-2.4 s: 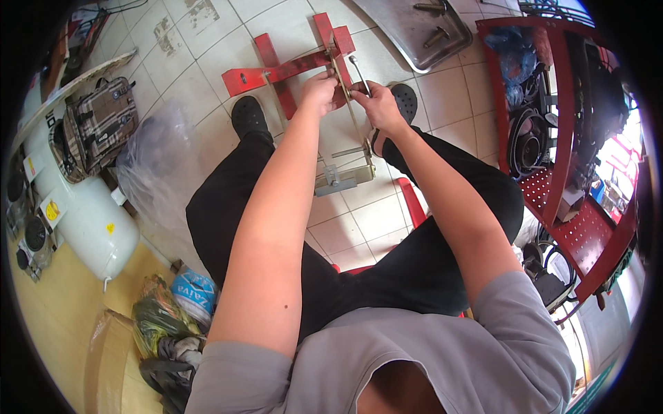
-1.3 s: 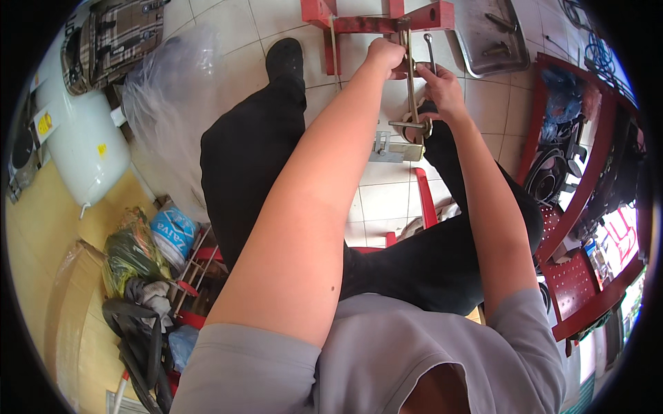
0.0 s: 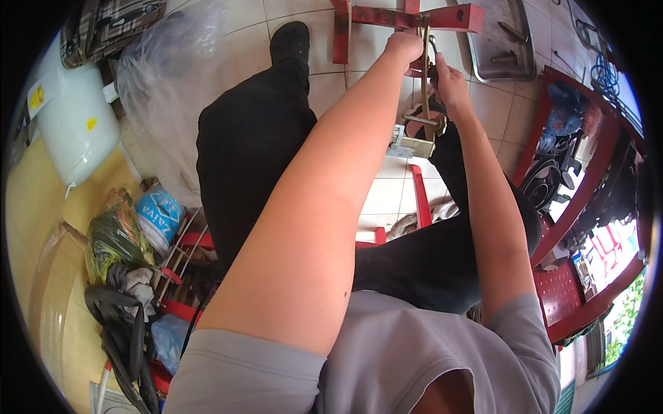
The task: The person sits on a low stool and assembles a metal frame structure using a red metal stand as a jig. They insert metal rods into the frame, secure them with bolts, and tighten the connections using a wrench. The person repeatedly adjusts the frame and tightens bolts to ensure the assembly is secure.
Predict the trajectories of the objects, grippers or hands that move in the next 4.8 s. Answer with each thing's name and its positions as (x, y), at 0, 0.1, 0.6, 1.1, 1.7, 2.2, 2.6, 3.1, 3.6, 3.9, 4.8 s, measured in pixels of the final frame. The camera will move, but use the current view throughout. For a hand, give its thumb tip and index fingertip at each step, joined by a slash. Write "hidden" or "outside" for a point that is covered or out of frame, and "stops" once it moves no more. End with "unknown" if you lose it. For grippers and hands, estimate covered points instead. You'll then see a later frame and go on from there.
red metal stand with brass-coloured swing frame: (392, 19) (390, 18) (390, 18) (398, 17) (399, 16) (411, 21) (407, 21) (392, 17) stops
steel combination wrench: (435, 58) (444, 58) (438, 59) (439, 57) (443, 58) (428, 54) (423, 51) (434, 54) (443, 79) (442, 77) (464, 78)
left hand: (422, 43)/(426, 46) (421, 42)/(424, 45) (411, 40)/(416, 45) (414, 40)/(420, 47) (415, 41)/(419, 47) (409, 42)/(415, 50) (408, 40)/(397, 36) (406, 67)/(388, 56) (432, 66)/(416, 56) (434, 64)/(416, 52) (442, 58)/(420, 48)
right hand: (436, 56)/(429, 72) (437, 58)/(430, 69) (432, 56)/(424, 70) (430, 60)/(424, 69) (429, 61)/(424, 67) (420, 59)/(414, 62) (416, 54)/(410, 60) (429, 57)/(426, 68) (450, 86)/(446, 97) (443, 85)/(444, 95) (454, 92)/(457, 74)

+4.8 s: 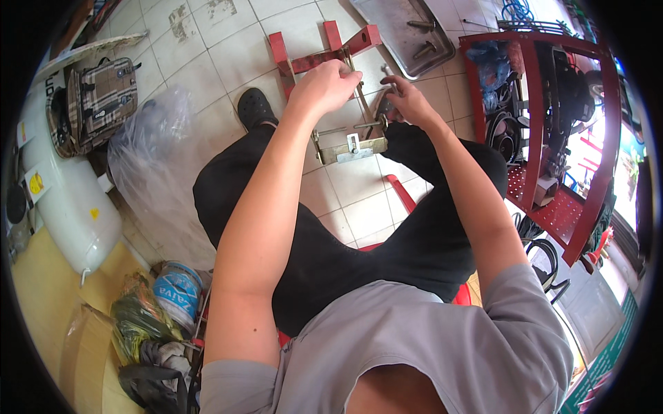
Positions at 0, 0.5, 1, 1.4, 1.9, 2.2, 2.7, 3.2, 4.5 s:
steel combination wrench: (392, 83) (378, 96) (379, 97) (377, 98) (384, 92) (380, 93) (378, 91) (377, 79) (379, 75)
right hand: (388, 98)/(386, 83) (385, 106)/(386, 106) (383, 106)/(385, 108) (381, 105)/(383, 109) (388, 98)/(391, 101) (382, 97)/(385, 101) (381, 95)/(386, 99) (378, 78)/(384, 87) (379, 72)/(377, 73)

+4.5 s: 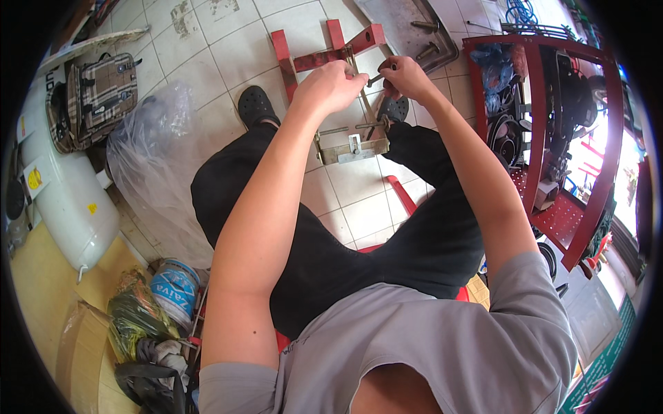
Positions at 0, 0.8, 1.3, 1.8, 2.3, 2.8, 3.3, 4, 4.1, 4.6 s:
steel combination wrench: (382, 75) (377, 68) (368, 64) (362, 72) (361, 75) (359, 78) (360, 94) (376, 107) (378, 105) (375, 66)
left hand: (368, 77)/(349, 77) (366, 78)/(346, 76) (361, 80)/(342, 80) (363, 86)/(339, 84) (359, 86)/(336, 83) (357, 86)/(336, 84) (359, 87)/(337, 85) (365, 79)/(345, 75) stops
right hand: (383, 71)/(380, 73) (375, 59)/(374, 64) (371, 46)/(369, 49) (361, 50)/(357, 44) (358, 51)/(350, 55) (358, 51)/(352, 54) (349, 77)/(345, 81) (382, 123)/(384, 125) (387, 121)/(390, 123) (377, 47)/(376, 50)

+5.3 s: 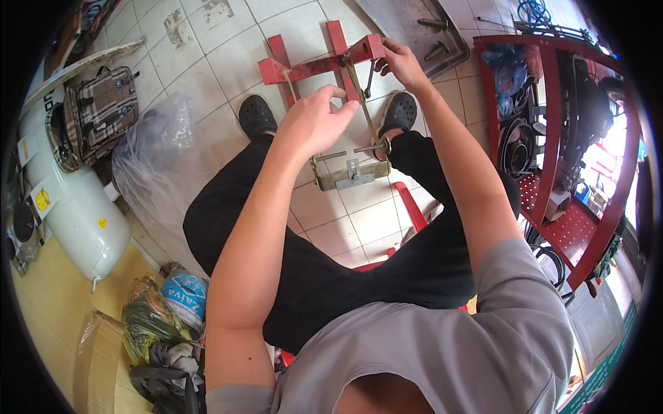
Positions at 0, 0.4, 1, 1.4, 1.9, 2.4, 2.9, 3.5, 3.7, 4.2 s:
steel combination wrench: (371, 75) (367, 78) (369, 101) (377, 110) (386, 103) (387, 92) (385, 91) (393, 100) (389, 101) (387, 99)
right hand: (377, 45)/(370, 45) (367, 45)/(365, 44) (370, 96)/(371, 105) (382, 116)/(379, 128) (395, 109)/(398, 109) (396, 95)/(401, 91) (394, 94)/(397, 88) (405, 104)/(406, 99) (397, 103)/(396, 100) (392, 102)/(393, 99)

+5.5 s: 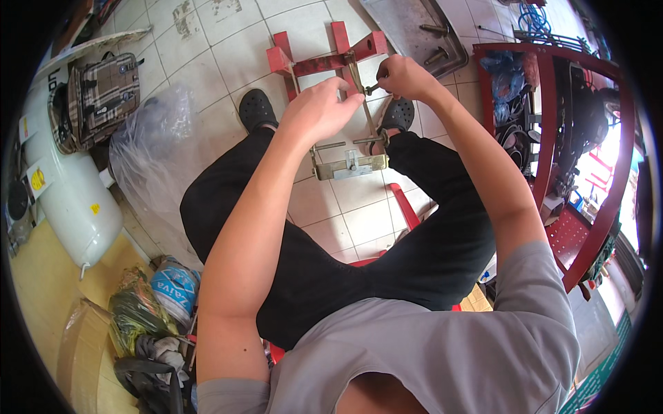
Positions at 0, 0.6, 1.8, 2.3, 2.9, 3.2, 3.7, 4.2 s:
steel combination wrench: (380, 84) (380, 82) (371, 74) (360, 81) (377, 97) (375, 94) stops
left hand: (363, 97)/(341, 89) (364, 98)/(342, 89) (359, 99)/(337, 92) (186, 186)/(183, 186) (166, 111)/(172, 100) (263, 106)/(263, 95) (265, 96)/(257, 95) (279, 81)/(268, 82)
right hand: (383, 80)/(385, 81) (385, 78)/(387, 81) (374, 51)/(373, 56) (355, 69)/(359, 57) (371, 93)/(369, 94) stops

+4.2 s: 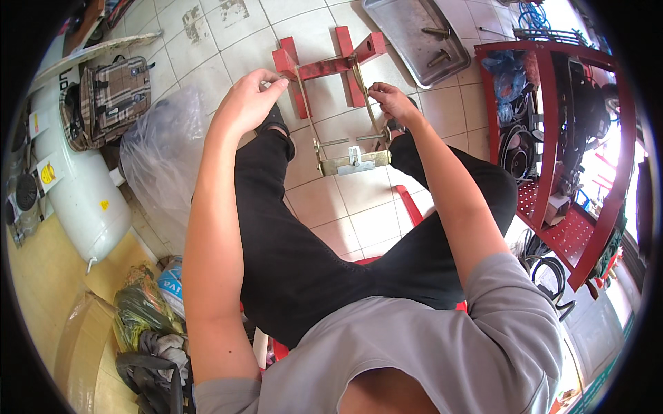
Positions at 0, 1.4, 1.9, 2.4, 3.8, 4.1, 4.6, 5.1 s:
steel combination wrench: (377, 93) (371, 96) (370, 96) (371, 95) (364, 96) (366, 97) hidden hidden
left hand: (284, 82)/(274, 83) (282, 80)/(271, 83) (286, 79)/(278, 84) (284, 82)/(275, 86) (285, 81)/(277, 86) (291, 80)/(280, 84) (284, 78)/(261, 57) (290, 77)/(278, 53)
right hand: (371, 90)/(368, 98) (368, 91)/(362, 95) (365, 92)/(359, 98) (364, 92)/(361, 97) (364, 96)/(360, 99) (361, 89)/(361, 103) (358, 94)/(370, 93) (366, 90)/(377, 85)

